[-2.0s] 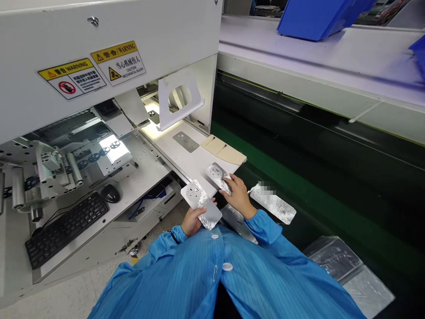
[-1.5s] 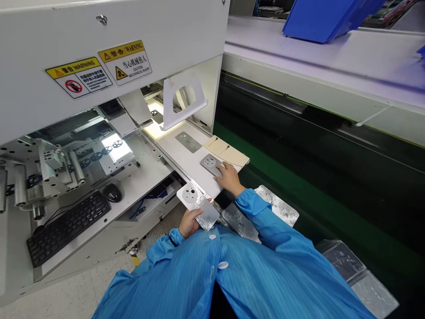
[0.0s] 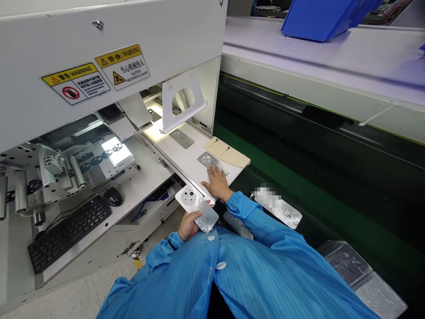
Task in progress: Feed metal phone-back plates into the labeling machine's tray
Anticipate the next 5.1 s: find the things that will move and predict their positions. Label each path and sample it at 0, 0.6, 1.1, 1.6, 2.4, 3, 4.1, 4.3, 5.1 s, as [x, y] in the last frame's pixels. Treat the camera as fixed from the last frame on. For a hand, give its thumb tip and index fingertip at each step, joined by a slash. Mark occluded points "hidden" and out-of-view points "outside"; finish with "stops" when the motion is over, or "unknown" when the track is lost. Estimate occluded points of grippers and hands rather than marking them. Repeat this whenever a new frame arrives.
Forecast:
metal phone-back plate: hidden hidden hidden [215, 208] [223, 206] [224, 205] stops
metal phone-back plate: [197, 207] [197, 206] [197, 205] [205, 210] [211, 215] stops
left hand: [203, 210]/[206, 197] [203, 209]/[207, 198] [198, 204]/[203, 195] [211, 206]/[211, 197] [213, 208]/[218, 205] [213, 208]/[217, 205] [214, 208]/[216, 204] stops

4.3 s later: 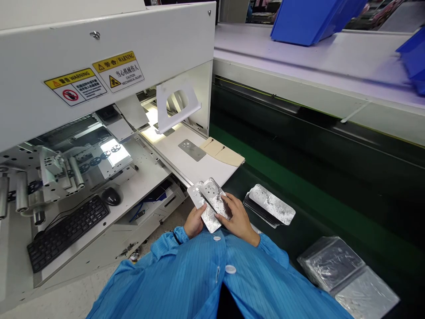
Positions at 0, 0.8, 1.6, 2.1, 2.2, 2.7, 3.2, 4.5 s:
metal phone-back plate: [216, 198] [215, 199] [213, 199] [211, 198] [211, 197] [214, 173] [211, 170] [205, 162]
metal phone-back plate: [205, 207] [204, 208] [202, 207] [200, 208] [199, 207] [196, 206] [193, 205] [191, 206]
left hand: [207, 203]/[210, 199] [207, 202]/[210, 197] [205, 203]/[208, 198] [203, 203]/[206, 199] [202, 203]/[205, 199] [196, 203]/[202, 198] [193, 202]/[198, 195] [191, 203]/[195, 194]
right hand: [217, 213]/[221, 196] [216, 213]/[219, 195] [215, 213]/[218, 196] [213, 213]/[216, 195] [213, 211]/[217, 193] [218, 184]/[220, 171] [214, 180]/[216, 168] [198, 180]/[203, 169]

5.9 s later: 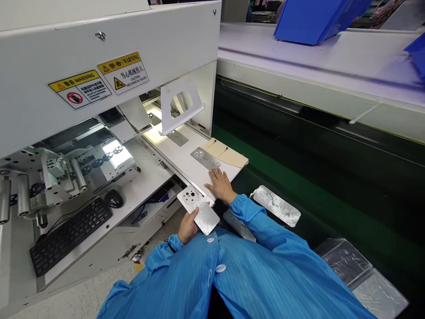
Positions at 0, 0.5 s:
right hand: [205, 183]/[209, 172] [201, 214]/[203, 199]

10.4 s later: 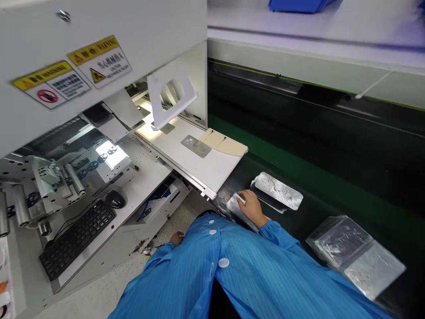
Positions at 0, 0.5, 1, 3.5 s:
right hand: [237, 197]/[236, 193] [246, 222]/[251, 207] [247, 219]/[252, 207] [282, 209]/[268, 211]

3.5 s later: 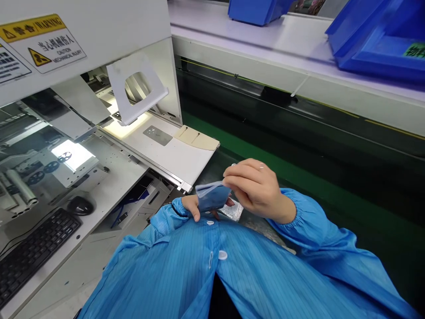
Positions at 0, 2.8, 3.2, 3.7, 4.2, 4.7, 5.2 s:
metal phone-back plate: hidden [279, 206] [249, 191] [179, 150] [175, 148] [175, 145] [174, 143]
metal phone-back plate: [212, 197] [269, 217] [235, 205] [150, 194] [149, 189] stops
left hand: [202, 222]/[228, 198] [267, 222]/[274, 223] [236, 210]/[242, 199] [152, 193]/[162, 192] [149, 189]/[161, 188] stops
right hand: [234, 181]/[224, 185] [314, 287]/[308, 284] [263, 206]/[251, 200] [191, 156]/[184, 152] [170, 163]/[173, 153] [170, 158]/[174, 148] [168, 158]/[173, 148]

